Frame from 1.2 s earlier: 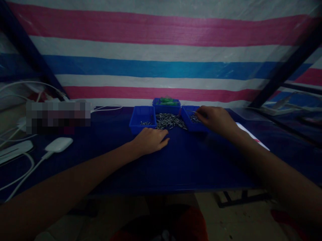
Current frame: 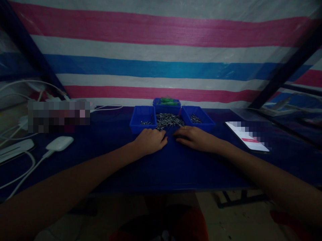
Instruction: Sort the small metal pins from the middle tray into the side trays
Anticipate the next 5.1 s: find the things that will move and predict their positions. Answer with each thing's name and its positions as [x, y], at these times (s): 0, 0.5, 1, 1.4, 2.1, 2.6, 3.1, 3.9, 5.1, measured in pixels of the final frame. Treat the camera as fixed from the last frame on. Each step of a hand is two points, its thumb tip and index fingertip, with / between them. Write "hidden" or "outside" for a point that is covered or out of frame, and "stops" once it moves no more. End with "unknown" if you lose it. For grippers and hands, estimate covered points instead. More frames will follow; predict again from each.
left hand: [167, 138]/[163, 134] [169, 142]/[166, 142] [169, 140]/[165, 140] [172, 142]/[171, 140] [173, 145]/[171, 142] [172, 142]/[169, 140] [169, 138]/[165, 139] [169, 139]/[166, 139] [175, 142]/[175, 139]
right hand: [178, 140]/[171, 137] [179, 143]/[174, 144] [181, 139]/[179, 140] [180, 142]/[180, 145] [180, 143]/[177, 142] [179, 141]/[178, 142] [181, 138]/[181, 140] [182, 139]/[181, 140] [178, 141]/[177, 142]

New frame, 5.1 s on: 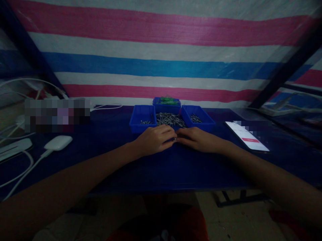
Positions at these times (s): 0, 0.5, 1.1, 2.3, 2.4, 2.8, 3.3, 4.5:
left hand: [175, 141]/[175, 138] [172, 141]/[168, 140] [169, 139]/[165, 140] [170, 137]/[165, 138] [170, 136]/[165, 138] [171, 133]/[167, 139] [169, 137]/[168, 138] [169, 139]/[167, 140]
right hand: [178, 141]/[177, 142] [177, 142]/[178, 144] [182, 139]/[181, 139] [181, 135]/[183, 138] [182, 135]/[184, 138] [182, 136]/[185, 140] [182, 138]/[182, 138] [184, 141]/[184, 140]

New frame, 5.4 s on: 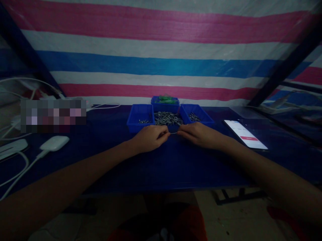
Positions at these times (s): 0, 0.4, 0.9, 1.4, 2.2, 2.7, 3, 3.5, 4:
left hand: [169, 135]/[165, 138] [169, 133]/[165, 139] [169, 133]/[165, 139] [169, 135]/[168, 137] [165, 134]/[165, 135] [168, 133]/[166, 134] [168, 131]/[165, 133] [166, 138]/[163, 134] [165, 137]/[159, 130]
right hand: [178, 135]/[183, 139] [179, 134]/[184, 139] [178, 135]/[182, 141] [179, 136]/[178, 138] [182, 135]/[179, 136] [180, 130]/[177, 131] [181, 133]/[178, 130] [187, 123]/[185, 122] [181, 130]/[178, 127]

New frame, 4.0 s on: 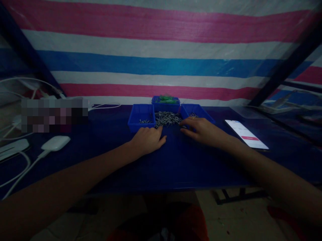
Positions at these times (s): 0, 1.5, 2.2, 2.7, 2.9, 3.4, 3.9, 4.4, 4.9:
small metal pin: hidden hidden [165, 132] [170, 137] [173, 140] [174, 138] [176, 139] [176, 141] [174, 140]
left hand: [166, 137]/[160, 130] [166, 137]/[165, 128] [163, 135]/[159, 135] [168, 139]/[165, 138] [171, 142]/[168, 141] [169, 141]/[167, 140] [173, 140]/[174, 139] [174, 145]/[175, 142] [172, 143]/[169, 140]
right hand: [182, 130]/[179, 127] [182, 140]/[177, 138] [182, 140]/[177, 138] [181, 140]/[176, 138] [178, 143]/[176, 142] [180, 138]/[179, 140] [178, 142]/[181, 144] [178, 142]/[178, 144] [177, 143]/[177, 145]

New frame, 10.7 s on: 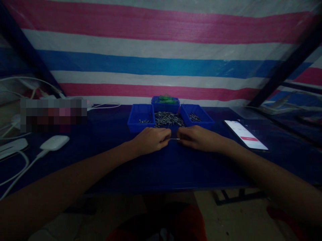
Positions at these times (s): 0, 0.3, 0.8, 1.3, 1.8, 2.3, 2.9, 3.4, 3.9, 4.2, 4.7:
left hand: [167, 140]/[167, 141] [168, 140]/[166, 140] [170, 138]/[166, 140] [172, 140]/[173, 137] [172, 141]/[174, 139] [169, 144]/[171, 143] [169, 140]/[167, 139] stops

